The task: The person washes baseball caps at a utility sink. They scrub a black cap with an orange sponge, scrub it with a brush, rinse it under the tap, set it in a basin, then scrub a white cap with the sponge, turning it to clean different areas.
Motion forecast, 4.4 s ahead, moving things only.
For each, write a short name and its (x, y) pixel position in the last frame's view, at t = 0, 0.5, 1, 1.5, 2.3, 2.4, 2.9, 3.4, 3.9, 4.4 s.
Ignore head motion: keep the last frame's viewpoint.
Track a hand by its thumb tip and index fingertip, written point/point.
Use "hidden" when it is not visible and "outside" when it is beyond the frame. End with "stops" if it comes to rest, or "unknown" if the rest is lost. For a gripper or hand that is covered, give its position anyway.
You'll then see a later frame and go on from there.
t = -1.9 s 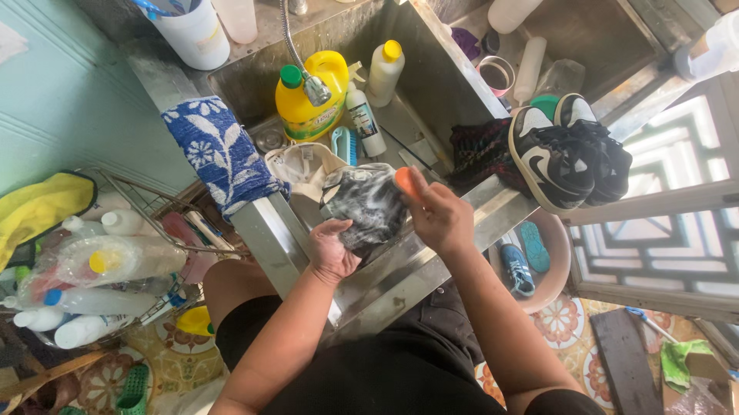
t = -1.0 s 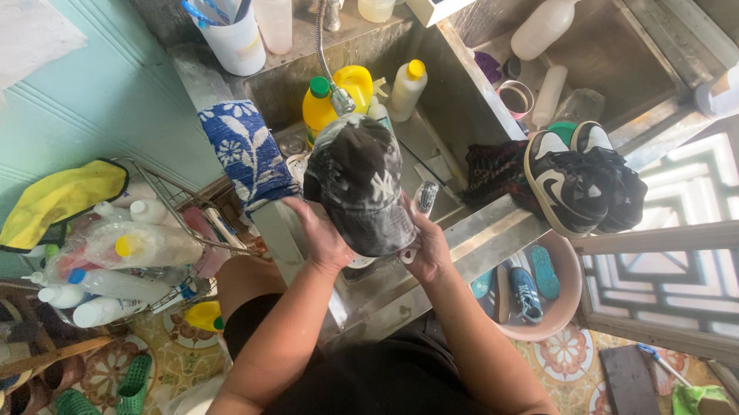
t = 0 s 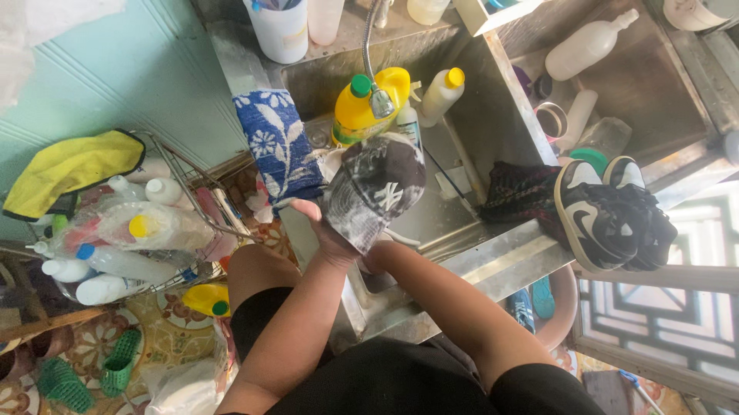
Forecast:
black baseball cap: (375, 188) (402, 208) (399, 236) (411, 245) (413, 243) (415, 243) (409, 239) (409, 239) (403, 233) (398, 232)
orange scrub brush: (468, 210) (481, 207) (418, 233) (451, 216) (431, 232) (459, 215) (437, 228) (451, 208) (444, 229) (459, 229)
left hand: (293, 196)/(363, 167) (372, 231)/(394, 212) (374, 261)/(408, 234) (375, 267)/(418, 233) (376, 261)/(418, 230) (378, 261)/(419, 230) (373, 258)/(416, 229) (376, 265)/(414, 236) (363, 238)/(403, 217) (324, 209)/(394, 206)
right hand: (353, 256)/(339, 247) (481, 230)/(489, 200) (426, 248)/(431, 219) (445, 237)/(450, 216) (442, 249)/(446, 221) (454, 238)/(463, 215) (448, 243)/(453, 219) (445, 228)/(454, 203) (448, 244)/(458, 219) (461, 243)/(451, 228)

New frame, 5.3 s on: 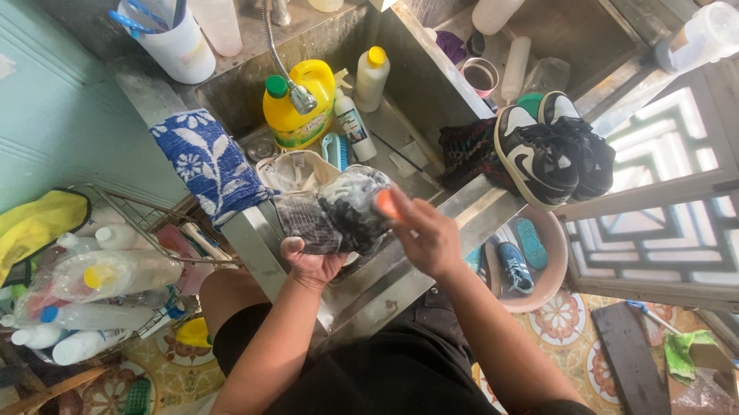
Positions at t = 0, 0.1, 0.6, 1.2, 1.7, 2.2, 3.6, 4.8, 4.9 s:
black baseball cap: (342, 212) (345, 212) (344, 214) (336, 218) (345, 220) (372, 197) (299, 154) (368, 161) (360, 164)
orange scrub brush: (388, 205) (393, 197) (405, 203) (388, 203) (391, 188) (437, 177) hidden (347, 205) (365, 203)
left hand: (297, 240)/(330, 200) (300, 239)/(335, 204) (253, 227)/(330, 186) (330, 219)/(347, 203) (335, 221)/(352, 211) (357, 241)/(372, 240) (317, 208)/(315, 193) (351, 226)/(353, 218) (350, 229)/(353, 219)
right hand: (394, 219)/(396, 183) (397, 217)/(398, 183) (401, 210)/(396, 214) (392, 220)/(400, 185) (402, 208)/(395, 179) (473, 168)/(428, 197) (325, 231)/(313, 219) (353, 229)/(358, 198) (368, 230)/(371, 201)

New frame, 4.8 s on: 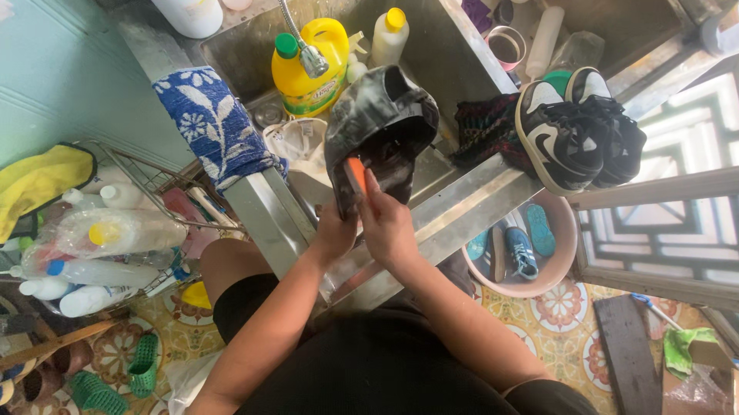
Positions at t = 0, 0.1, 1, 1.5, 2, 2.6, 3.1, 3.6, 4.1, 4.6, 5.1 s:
black baseball cap: (381, 133) (372, 135) (386, 144) (394, 147) (380, 148) (367, 141) (344, 153) (366, 154) (338, 148) (360, 144) (360, 157)
orange scrub brush: (357, 178) (376, 176) (355, 180) (383, 182) (387, 189) (370, 192) (369, 188) (352, 205) (371, 201) (368, 186) (354, 212)
left hand: (359, 200)/(362, 192) (359, 202)/(362, 193) (364, 208)/(367, 199) (364, 203)/(367, 185) (361, 206)/(364, 186) (365, 210)/(366, 188) (339, 186)/(365, 185) (316, 184)/(364, 179) (309, 186)/(355, 175) (324, 182)/(372, 176) (319, 181)/(365, 183)
right hand: (362, 202)/(368, 171) (377, 205)/(383, 174) (354, 194)/(362, 168) (390, 206)/(395, 169) (391, 214)/(396, 177) (373, 218)/(388, 183) (371, 218)/(376, 186) (366, 226)/(373, 190) (371, 226)/(368, 193) (377, 218)/(382, 186) (367, 232)/(368, 197)

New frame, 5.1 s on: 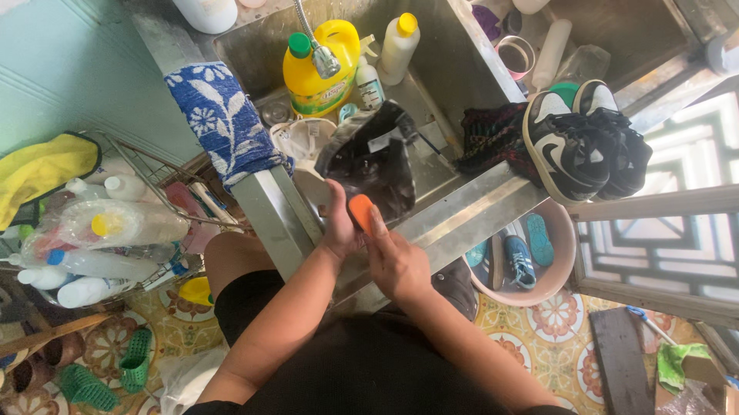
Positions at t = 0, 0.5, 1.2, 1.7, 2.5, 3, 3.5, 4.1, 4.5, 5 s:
black baseball cap: (369, 159) (377, 173) (397, 177) (397, 205) (375, 245) (383, 241) (381, 236) (386, 226) (349, 240) (256, 232)
orange scrub brush: (363, 213) (405, 178) (462, 187) (478, 212) (453, 178) (490, 167) (483, 172) (456, 172) (426, 149) (383, 175)
left hand: (328, 181)/(374, 185) (366, 206)/(374, 197) (373, 198)/(380, 193) (365, 166)/(374, 161) (345, 190)/(374, 194) (345, 183)/(362, 184) (326, 194)/(335, 192) (311, 206)/(337, 185) (306, 234)/(317, 212) (235, 244)/(240, 224)
right hand: (374, 234)/(378, 199) (409, 205)/(413, 173) (419, 198)/(425, 189) (442, 220)/(454, 207) (406, 223)/(417, 188) (450, 196)/(460, 194) (443, 183)/(448, 180) (426, 183)/(422, 179) (399, 169)/(399, 171) (341, 231)/(349, 220)

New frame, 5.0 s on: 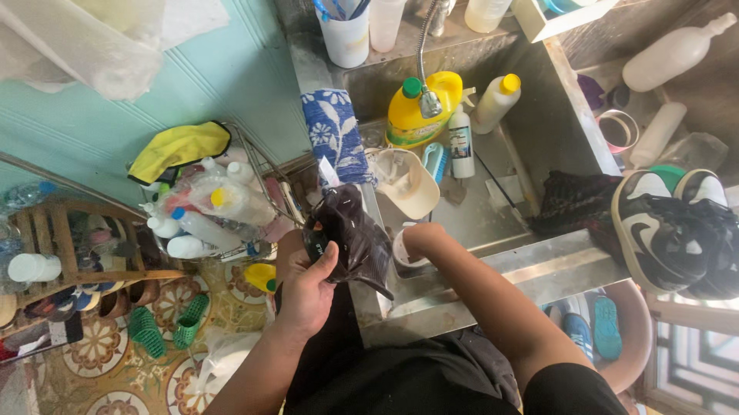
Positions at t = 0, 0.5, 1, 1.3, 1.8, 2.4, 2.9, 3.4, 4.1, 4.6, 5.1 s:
black baseball cap: (349, 239) (372, 252) (446, 228) (454, 208) (449, 220) (446, 223) (443, 220) (437, 218) (438, 219) (439, 207) (428, 205)
orange scrub brush: (460, 218) (421, 229) (508, 225) (480, 210) (474, 226) (468, 233) (437, 259) (454, 243) (463, 251) (445, 259) (501, 230)
left hand: (331, 244)/(338, 229) (341, 243)/(357, 242) (437, 233)/(452, 201) (460, 236)/(476, 209) (446, 251)/(463, 224) (446, 262)/(463, 232) (452, 268)/(466, 254) (446, 269)/(459, 245) (435, 260)/(449, 224) (424, 228)/(445, 218) (397, 208)/(430, 194)
right hand: (403, 259)/(413, 252) (434, 241)/(423, 230) (510, 246)/(518, 215) (482, 239)/(490, 198) (473, 243)/(482, 206) (467, 250)/(472, 214) (452, 264)/(455, 226) (460, 262)/(463, 225) (462, 267)/(465, 230) (458, 267)/(460, 230) (487, 244)/(506, 214)

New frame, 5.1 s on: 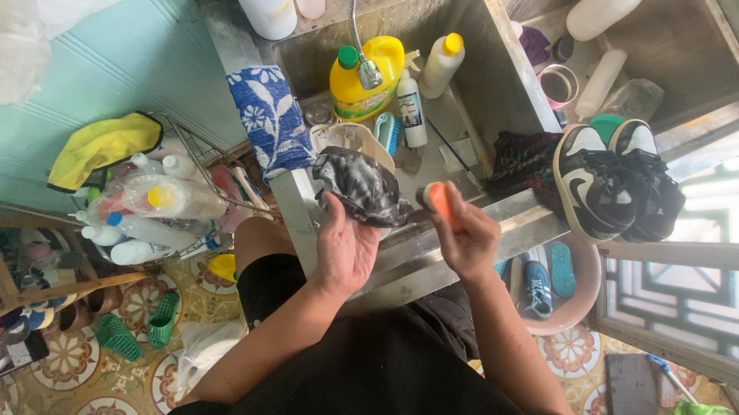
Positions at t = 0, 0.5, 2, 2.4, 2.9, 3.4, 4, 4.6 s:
black baseball cap: (363, 187) (375, 184) (388, 198) (386, 200) (384, 197) (384, 198) (383, 199) (358, 177)
orange scrub brush: (439, 203) (398, 222) (396, 248) (432, 216) (406, 232) (393, 245) (407, 240) (437, 193)
left hand: (330, 194)/(365, 174) (352, 190)/(396, 194) (345, 191)/(401, 191) (345, 197)/(395, 192) (344, 194)/(397, 199) (336, 190)/(400, 199) (335, 192)/(387, 192) (281, 108)/(347, 113)
right hand: (427, 217)/(442, 186) (401, 234)/(406, 200) (411, 248)/(409, 215) (412, 240)/(414, 204) (406, 242)/(407, 209) (408, 250)/(408, 217) (410, 249)/(411, 214) (418, 209)/(413, 205)

